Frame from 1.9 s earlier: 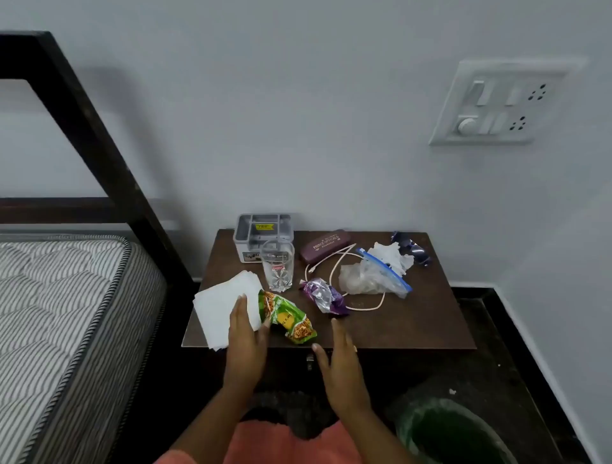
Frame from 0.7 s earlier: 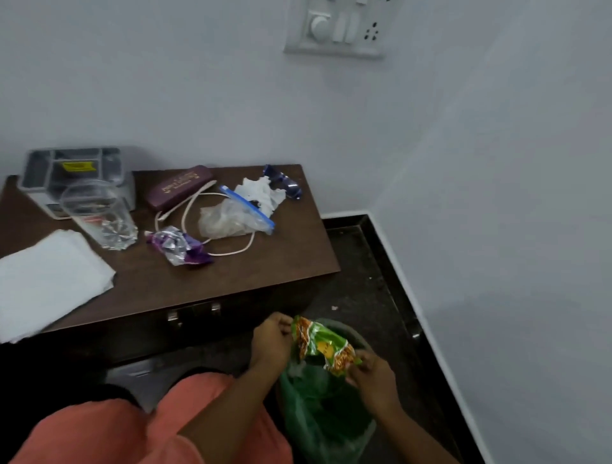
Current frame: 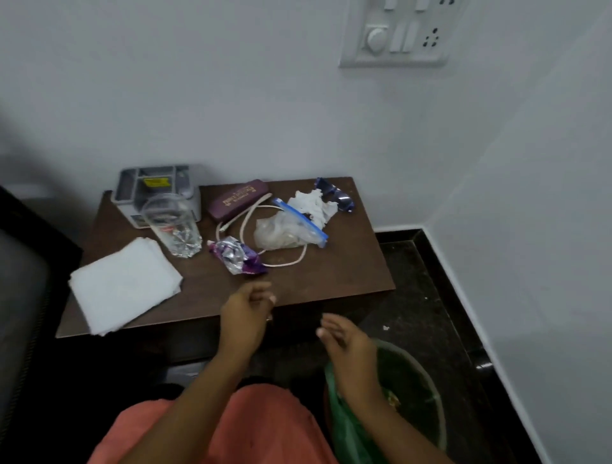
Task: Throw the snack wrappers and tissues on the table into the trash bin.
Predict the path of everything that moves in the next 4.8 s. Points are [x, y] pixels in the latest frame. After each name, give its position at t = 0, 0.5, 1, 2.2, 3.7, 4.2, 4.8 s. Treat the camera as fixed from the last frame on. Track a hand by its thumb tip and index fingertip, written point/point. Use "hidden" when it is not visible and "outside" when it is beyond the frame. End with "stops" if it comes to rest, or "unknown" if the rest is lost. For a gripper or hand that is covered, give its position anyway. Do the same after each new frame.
purple and silver foil wrapper: [236, 255] [232, 257] [245, 258] [353, 390] [353, 390] [353, 390] hidden
clear zip bag with blue seal: [288, 229] [288, 229] [288, 229] [289, 230] [409, 433] hidden hidden
crumpled white tissue: [313, 206] [313, 206] [313, 206] [313, 206] [313, 206] [313, 206] [293, 234]
left hand: [270, 299]/[271, 289] [222, 283]/[231, 269] [249, 288]/[265, 273] [291, 252]/[295, 244] [409, 409]/[389, 402] [305, 281]/[305, 268] [286, 244]/[291, 239]
right hand: [319, 333]/[321, 316] [235, 281]/[247, 251] [256, 279]/[250, 272] [309, 244]/[325, 212] [415, 416]/[412, 384] [312, 270]/[308, 261] [303, 238]/[301, 229]

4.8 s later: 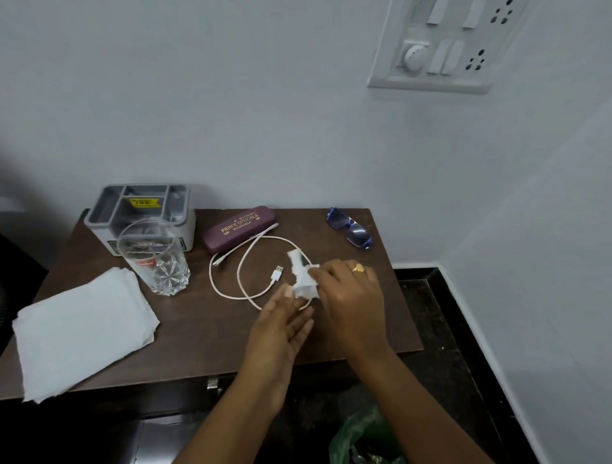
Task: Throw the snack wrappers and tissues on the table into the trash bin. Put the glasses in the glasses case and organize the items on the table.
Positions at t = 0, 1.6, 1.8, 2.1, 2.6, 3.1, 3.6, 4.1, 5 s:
crumpled white tissue: [304, 277] [356, 402] [397, 434] outside outside outside outside hidden hidden
white charging cable: [251, 270] [251, 270] [251, 270] [251, 270] [251, 270] [251, 270] [251, 270] [250, 261] [297, 231]
left hand: [295, 291]/[300, 282] [361, 390]/[359, 387] [395, 432]/[389, 414] outside outside/[406, 461] outside/[396, 443] [292, 320]/[280, 297] [266, 288]/[258, 241] [257, 288]/[274, 267]

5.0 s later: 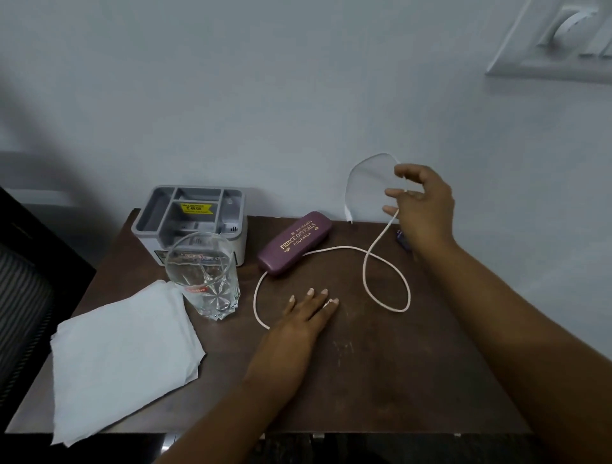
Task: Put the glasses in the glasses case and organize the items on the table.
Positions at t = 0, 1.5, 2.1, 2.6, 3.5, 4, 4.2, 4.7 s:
white charging cable: [368, 254] [278, 296] [283, 248] stops
maroon glasses case: [295, 242] [283, 240] [419, 352] [346, 376] [327, 367] [331, 370] [328, 366] [325, 347]
left hand: [315, 320]/[337, 294] [318, 339]/[327, 322] [320, 299]/[318, 266] [326, 420]/[319, 337] [310, 407]/[293, 337] [308, 413]/[284, 330] [297, 404]/[270, 327] [300, 403]/[267, 321]
right hand: [405, 196]/[394, 167] [300, 253]/[285, 217] [420, 400]/[426, 329] [359, 407]/[347, 345] [349, 382]/[333, 350] [386, 397]/[380, 351] [387, 370]/[379, 341] [374, 323]/[385, 358]

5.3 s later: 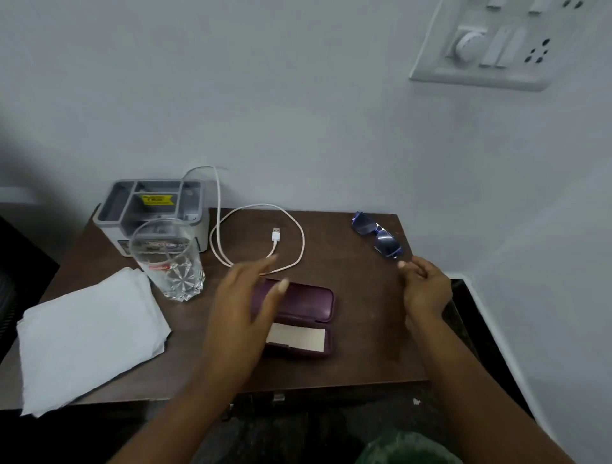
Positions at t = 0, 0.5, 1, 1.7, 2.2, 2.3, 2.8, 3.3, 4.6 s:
maroon glasses case: [293, 318] [293, 318] [293, 318] [293, 318] [293, 318] [293, 318] [289, 319] [286, 329] [283, 333]
blue sunglasses: [376, 235] [377, 235] [380, 234] [284, 312] [280, 342] [281, 342] [283, 342] [283, 342] hidden
left hand: [288, 280]/[280, 253] [345, 223]/[346, 208] [351, 219]/[354, 208] [237, 313]/[250, 279] [243, 347]/[243, 319] [246, 348]/[245, 318] [257, 356]/[236, 294] [256, 368]/[232, 293] [237, 342]/[229, 325]
right hand: [398, 263]/[410, 257] [388, 259]/[406, 254] [401, 252]/[408, 245] [324, 318]/[323, 304] [321, 333]/[317, 338] [321, 333]/[311, 343] [329, 311]/[342, 295] [332, 289]/[322, 295] [325, 342]/[330, 322]

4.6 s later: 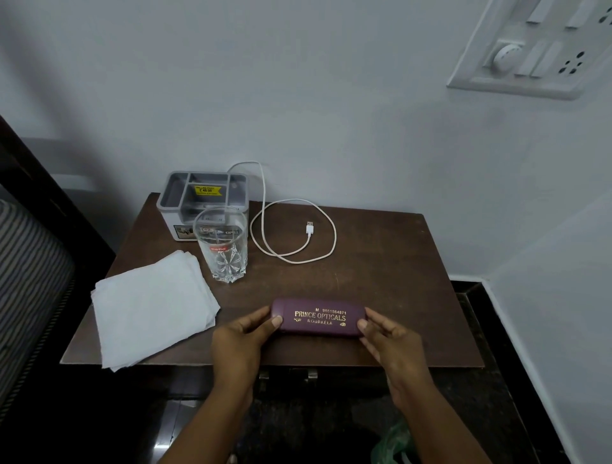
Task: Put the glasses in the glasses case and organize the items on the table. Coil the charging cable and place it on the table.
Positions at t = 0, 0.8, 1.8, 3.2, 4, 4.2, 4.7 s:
maroon glasses case: [318, 317] [383, 273] [388, 227] stops
clear drinking glass: [222, 244] [222, 244] [222, 244] [296, 269] [412, 248] [411, 248] [407, 254]
left hand: [280, 320]/[272, 306] [347, 287]/[341, 257] [336, 286]/[333, 246] [306, 302]/[290, 257] [412, 276]/[404, 237] [415, 285]/[388, 238] [283, 283]/[267, 261]
right hand: [358, 326]/[361, 309] [408, 290]/[416, 262] [409, 263]/[434, 240] [299, 308]/[304, 272] [402, 281]/[411, 255] [394, 283]/[415, 250] [333, 314]/[355, 280]

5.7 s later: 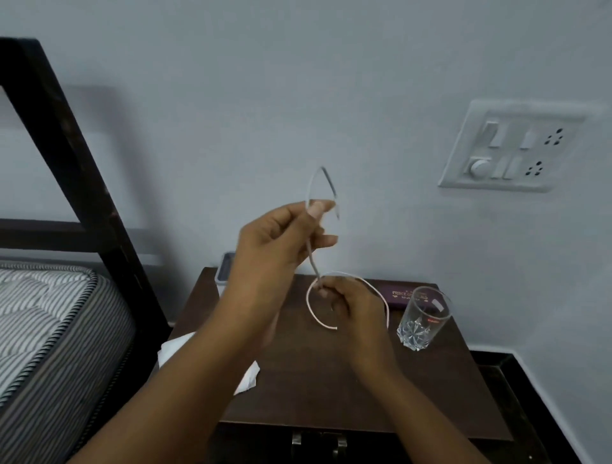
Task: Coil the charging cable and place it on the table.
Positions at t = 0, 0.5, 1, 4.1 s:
white charging cable: [318, 273] [370, 341] [434, 424] [334, 313]

